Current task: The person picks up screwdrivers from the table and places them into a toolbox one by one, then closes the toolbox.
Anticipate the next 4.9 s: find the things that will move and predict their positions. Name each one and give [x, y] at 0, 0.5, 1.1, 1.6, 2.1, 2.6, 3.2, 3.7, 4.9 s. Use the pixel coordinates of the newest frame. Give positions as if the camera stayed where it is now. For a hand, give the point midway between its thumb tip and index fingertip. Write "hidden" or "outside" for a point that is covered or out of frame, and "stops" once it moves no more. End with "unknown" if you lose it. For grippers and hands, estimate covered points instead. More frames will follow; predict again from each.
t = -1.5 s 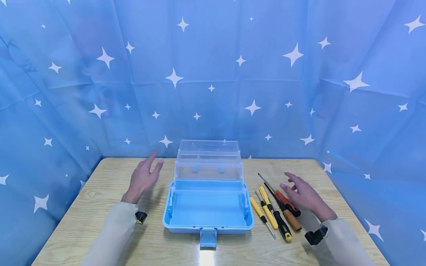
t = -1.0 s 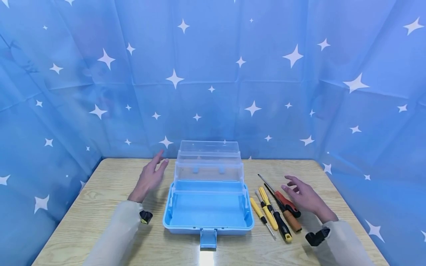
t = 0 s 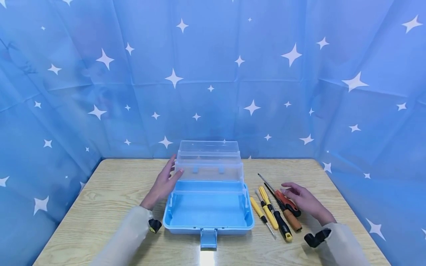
red and black handled screwdriver: [279, 194] [279, 194] [279, 194] [278, 193] [278, 193] [280, 192] [285, 188] [285, 187] [281, 180]
right hand: [288, 188] [286, 190] [284, 191] [283, 193] [283, 193] [285, 190] [289, 187] [289, 186] [286, 178]

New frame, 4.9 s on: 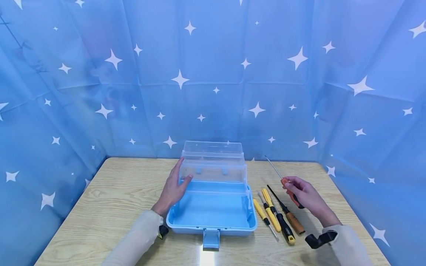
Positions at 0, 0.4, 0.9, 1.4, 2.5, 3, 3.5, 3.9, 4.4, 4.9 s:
red and black handled screwdriver: [284, 182] [281, 179] [273, 176] [266, 176] [242, 183] [234, 187] [226, 194] [221, 201] [217, 208] [216, 210]
right hand: [289, 180] [286, 177] [279, 175] [271, 176] [247, 183] [239, 188] [231, 195] [225, 202] [221, 208] [220, 212]

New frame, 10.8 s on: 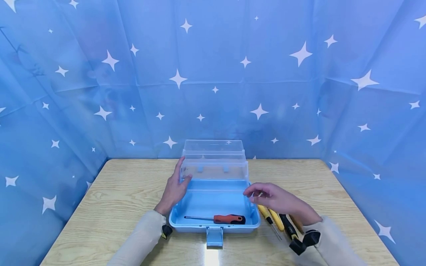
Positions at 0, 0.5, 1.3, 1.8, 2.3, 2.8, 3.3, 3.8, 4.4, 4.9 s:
right hand: [253, 197] [265, 191] [285, 188] [294, 192] [295, 199] [295, 202] [293, 204] stops

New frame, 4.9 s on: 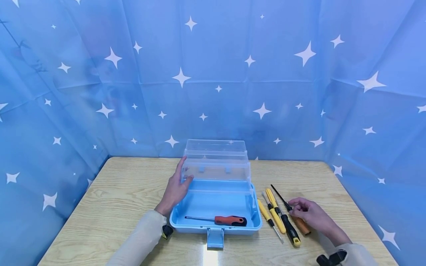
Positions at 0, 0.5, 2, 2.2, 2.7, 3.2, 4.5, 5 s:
wooden-handled screwdriver with black shaft: [290, 208] [290, 206] [294, 197] [293, 196] [293, 194] [290, 192] [278, 187] [273, 186]
right hand: [294, 209] [295, 206] [300, 197] [300, 197] [299, 194] [296, 193] [285, 188] [280, 188]

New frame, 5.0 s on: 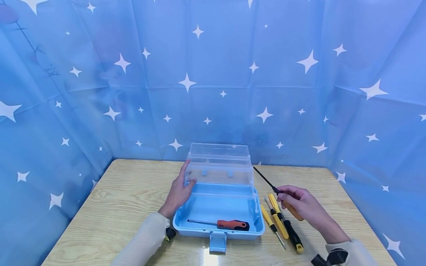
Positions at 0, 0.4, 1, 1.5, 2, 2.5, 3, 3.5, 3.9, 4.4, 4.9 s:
wooden-handled screwdriver with black shaft: [276, 190] [271, 191] [262, 192] [254, 194] [247, 196] [241, 198] [234, 202] [227, 206] [224, 209] [221, 213] [219, 216]
right hand: [283, 192] [279, 193] [270, 195] [261, 197] [255, 199] [249, 201] [242, 205] [235, 210] [231, 212] [227, 216] [226, 219]

